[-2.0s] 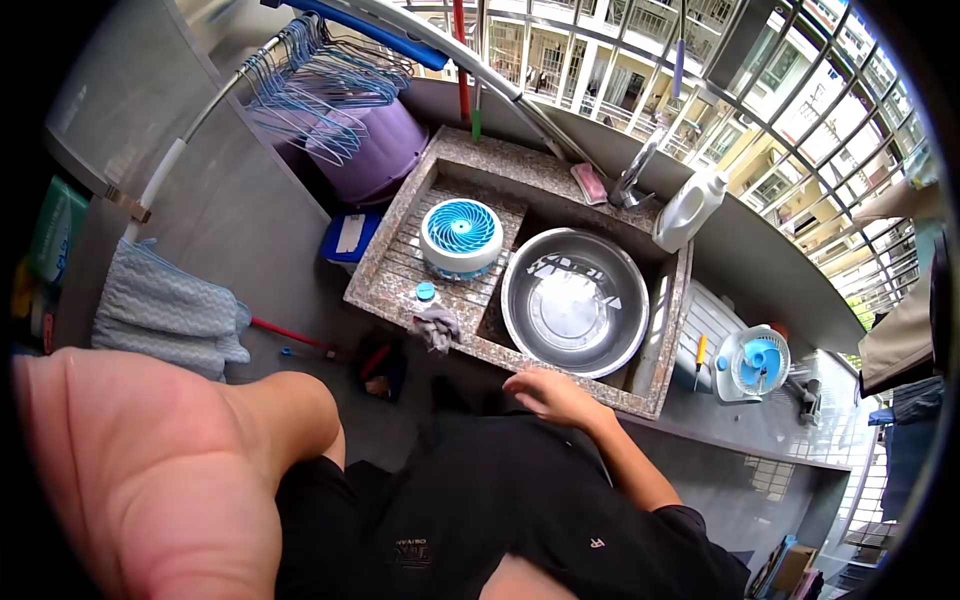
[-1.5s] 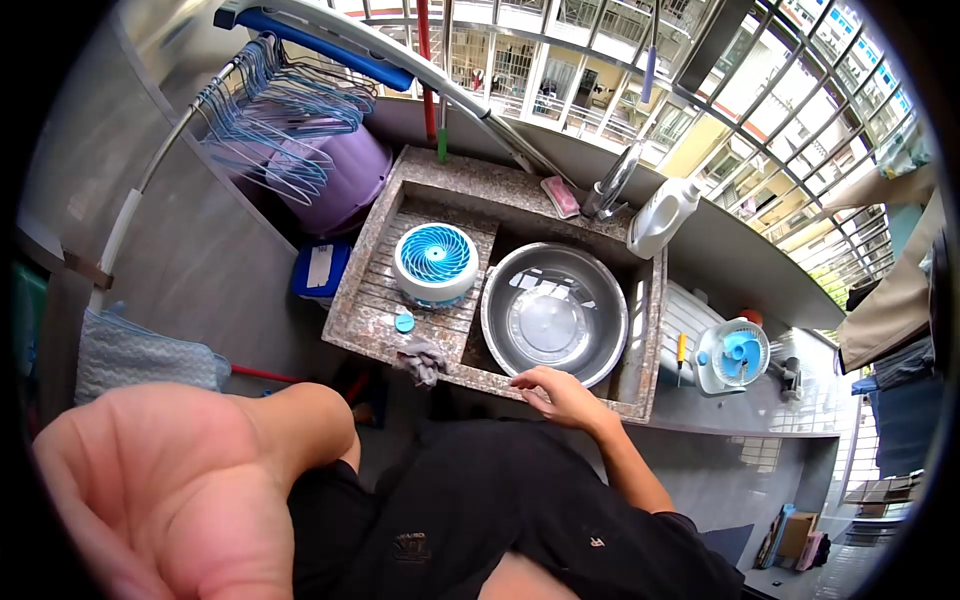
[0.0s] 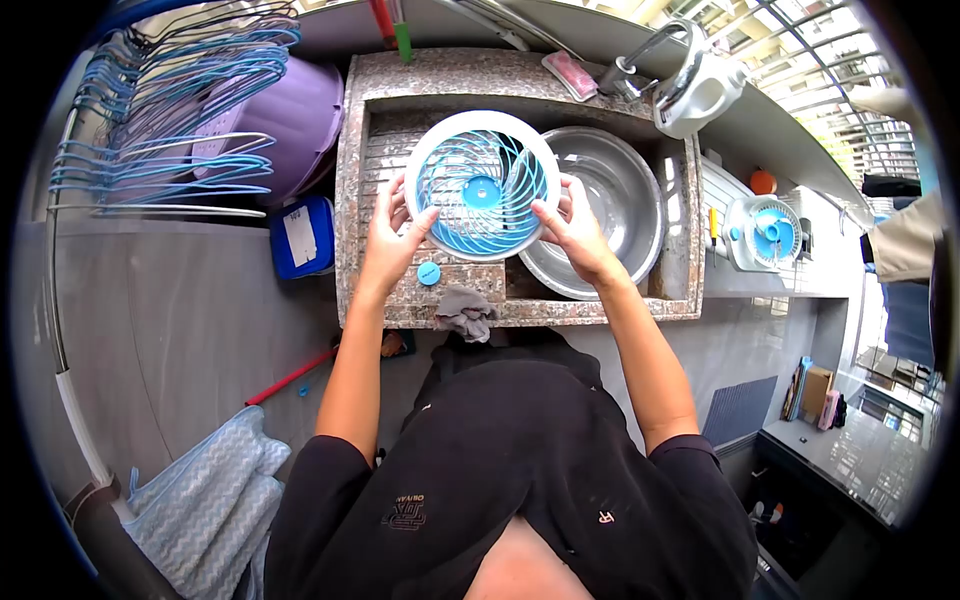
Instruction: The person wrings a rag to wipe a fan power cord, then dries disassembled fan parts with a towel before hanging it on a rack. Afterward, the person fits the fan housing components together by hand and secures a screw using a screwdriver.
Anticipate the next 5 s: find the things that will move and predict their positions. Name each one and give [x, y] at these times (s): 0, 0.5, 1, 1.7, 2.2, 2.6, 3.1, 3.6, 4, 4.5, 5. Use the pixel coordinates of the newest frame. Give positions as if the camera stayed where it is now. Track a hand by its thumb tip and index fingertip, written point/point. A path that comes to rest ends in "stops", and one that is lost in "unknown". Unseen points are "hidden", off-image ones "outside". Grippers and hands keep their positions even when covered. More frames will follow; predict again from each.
blue and white fan front grille cover: [482, 186] [673, 297] [773, 372] [784, 309] [730, 268] [810, 274] [815, 284] [764, 277] [775, 257] [780, 246] [774, 247]
left hand: [434, 211]/[406, 177] [615, 301]/[609, 218] [739, 372]/[743, 310] [747, 285]/[728, 248] [721, 243]/[702, 237] [783, 266]/[776, 261] [788, 283]/[784, 278] [746, 274]/[750, 262] [766, 256]/[767, 254] [770, 239]/[754, 237] [760, 240]/[756, 246]
right hand: [534, 204]/[545, 180] [677, 348]/[720, 331] [753, 406]/[780, 395] [787, 357]/[801, 340] [790, 325]/[792, 313] [816, 313]/[817, 308] [822, 309]/[821, 301] [797, 255]/[803, 249] [793, 256]/[791, 246] [804, 261]/[808, 255] [803, 286]/[800, 269]

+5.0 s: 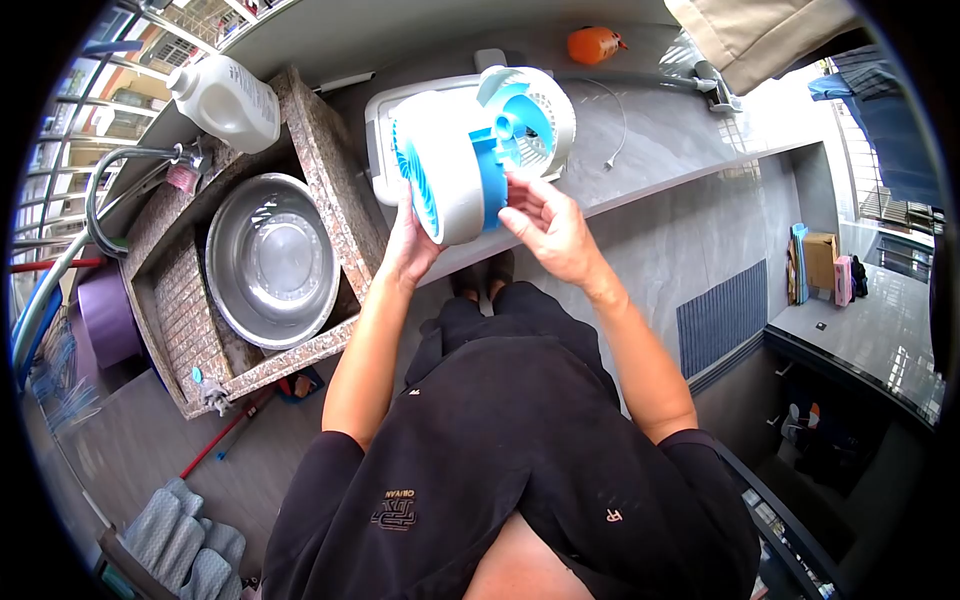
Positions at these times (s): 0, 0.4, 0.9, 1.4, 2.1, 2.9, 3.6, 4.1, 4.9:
blue and white fan front grille cover: [447, 168] [440, 190] [469, 184] [472, 229] [426, 254] [424, 242] [438, 225] [463, 205] [473, 182]
left hand: [401, 182]/[445, 177] [451, 223]/[476, 218] [478, 222]/[501, 216] [492, 242]/[516, 219] [428, 255]/[463, 229] [430, 246]/[462, 219] [461, 238]/[470, 217] [478, 217]/[493, 202] [455, 199]/[479, 194]
right hand: [504, 214]/[500, 178] [452, 277]/[443, 234] [499, 275]/[483, 240] [598, 234]/[582, 200] [524, 155]/[566, 114] [563, 157]/[585, 119] [586, 225]/[584, 218] [582, 237]/[579, 230] [551, 210]/[541, 189]

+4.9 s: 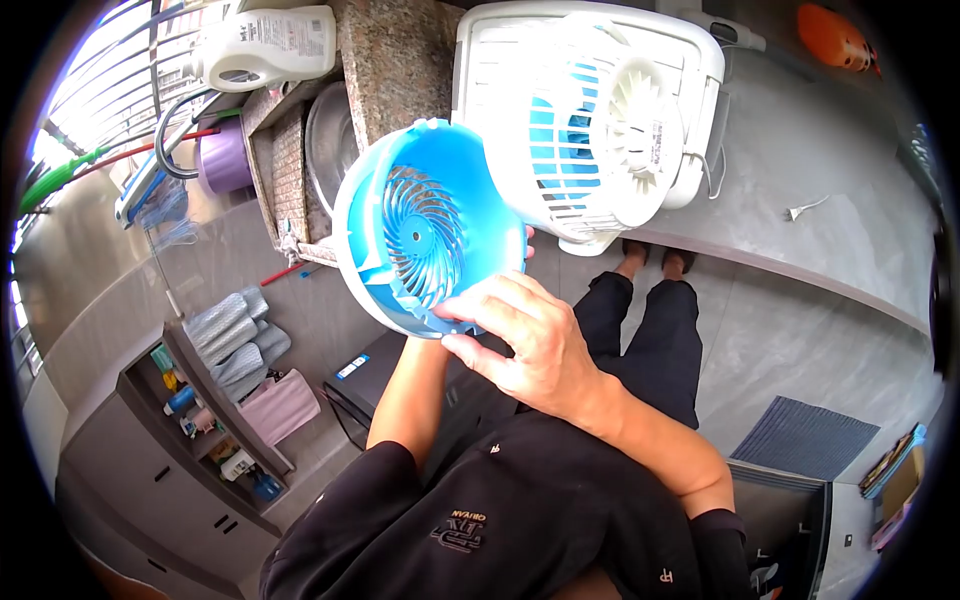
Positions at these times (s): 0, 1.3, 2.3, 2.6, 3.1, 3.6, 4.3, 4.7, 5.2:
blue and white fan front grille cover: [427, 228] [444, 151] [476, 133] [481, 125] [489, 122] [490, 120] [495, 119] [505, 125] [510, 130]
white fan body with blue blades: [585, 138] [585, 138] [587, 138] [585, 136] [592, 135] [600, 135] [611, 132] [615, 134] [622, 134]
left hand: [444, 217]/[499, 210] [382, 165]/[425, 140] [454, 144]/[463, 121] [476, 136]/[472, 109] [478, 117]/[479, 97] [469, 115]/[469, 96] [503, 104]/[479, 84] [521, 101]/[487, 96] [558, 169]/[483, 105]
right hand: [458, 342]/[455, 310] [497, 258]/[491, 235] [576, 205]/[660, 96] [579, 204]/[660, 96] [594, 198]/[659, 101] [599, 197]/[655, 98] [609, 194]/[655, 101] [610, 191]/[662, 101] [621, 185]/[656, 99]

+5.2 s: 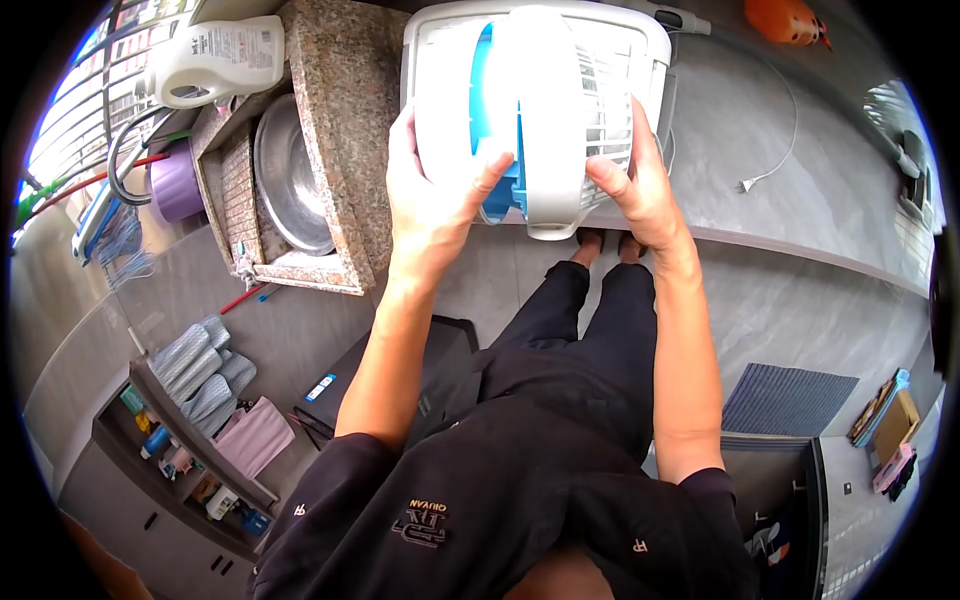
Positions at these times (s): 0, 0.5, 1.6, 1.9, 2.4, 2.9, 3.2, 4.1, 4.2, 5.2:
blue and white fan front grille cover: [466, 120] [469, 119] [489, 144] [499, 151] [494, 153] [481, 150] [491, 148] [501, 119] [500, 113] [443, 111]
white fan body with blue blades: [574, 120] [576, 121] [612, 118] [623, 118] [625, 122] [621, 119] [626, 124] [601, 117] [601, 114] [531, 108]
left hand: [518, 154]/[437, 99] [524, 167]/[436, 99] [530, 200]/[426, 106] [528, 207]/[419, 124] [524, 200]/[428, 104] [500, 199]/[406, 121] [530, 203]/[424, 112] [376, 151]/[379, 80] [305, 109]/[331, 53] [457, 127]/[422, 85]
right hand: [581, 165]/[607, 83] [580, 162]/[602, 82] [606, 147]/[599, 91] [612, 151]/[600, 98] [613, 155]/[600, 100] [614, 161]/[603, 101] [610, 158]/[606, 97] [591, 166]/[608, 87] [624, 136]/[627, 67] [500, 134]/[585, 38]

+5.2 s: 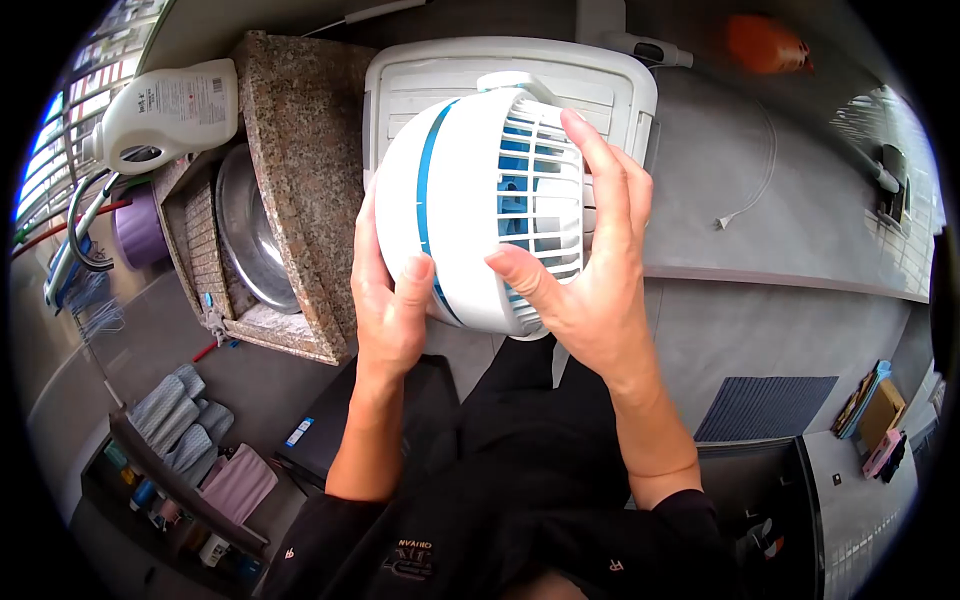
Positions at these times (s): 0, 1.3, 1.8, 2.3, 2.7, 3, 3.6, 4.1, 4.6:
blue and white fan front grille cover: [411, 207] [413, 218] [412, 219] [403, 221] [410, 217] [425, 225] [432, 214] [421, 223] [419, 227]
white fan body with blue blades: [513, 207] [522, 202] [523, 201] [533, 193] [535, 193] [536, 198] [535, 196] [540, 201] [543, 213]
left hand: [431, 254]/[386, 173] [388, 238]/[362, 188] [403, 254]/[359, 203] [391, 257]/[335, 201] [417, 277]/[344, 204] [440, 289]/[360, 207] [470, 278]/[379, 188] [440, 269]/[361, 201] [436, 268]/[355, 203]
right hand: [483, 270]/[582, 125] [531, 277]/[594, 164] [533, 282]/[588, 163] [546, 276]/[584, 159] [550, 274]/[583, 159] [550, 274]/[583, 157] [543, 268]/[584, 153] stops

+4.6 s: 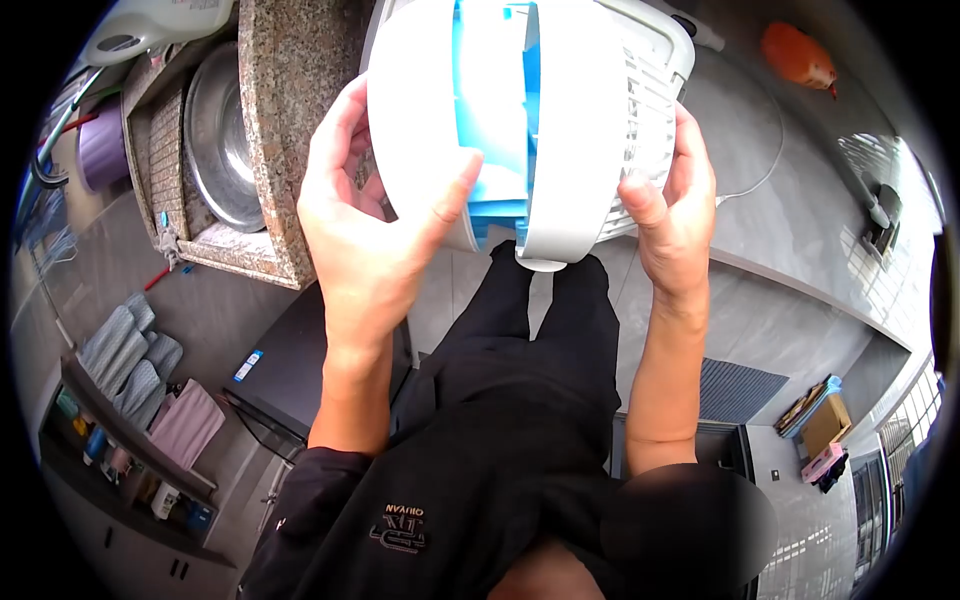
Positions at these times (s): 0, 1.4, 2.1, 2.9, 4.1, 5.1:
blue and white fan front grille cover: [447, 120] [475, 104] [452, 113] [473, 134] [453, 88] [393, 105]
white fan body with blue blades: [600, 132] [602, 121] [584, 124] [590, 142] [573, 126] [588, 102]
left hand: [478, 161]/[378, 76] [509, 183]/[419, 61] [497, 253]/[408, 111] [510, 243]/[426, 106] [423, 106]/[444, 64] [355, 97]/[429, 88]
right hand: [611, 184]/[641, 91] [609, 191]/[640, 92] [595, 183]/[638, 89] [595, 182]/[640, 90] [543, 200]/[646, 98] [523, 191]/[624, 89]

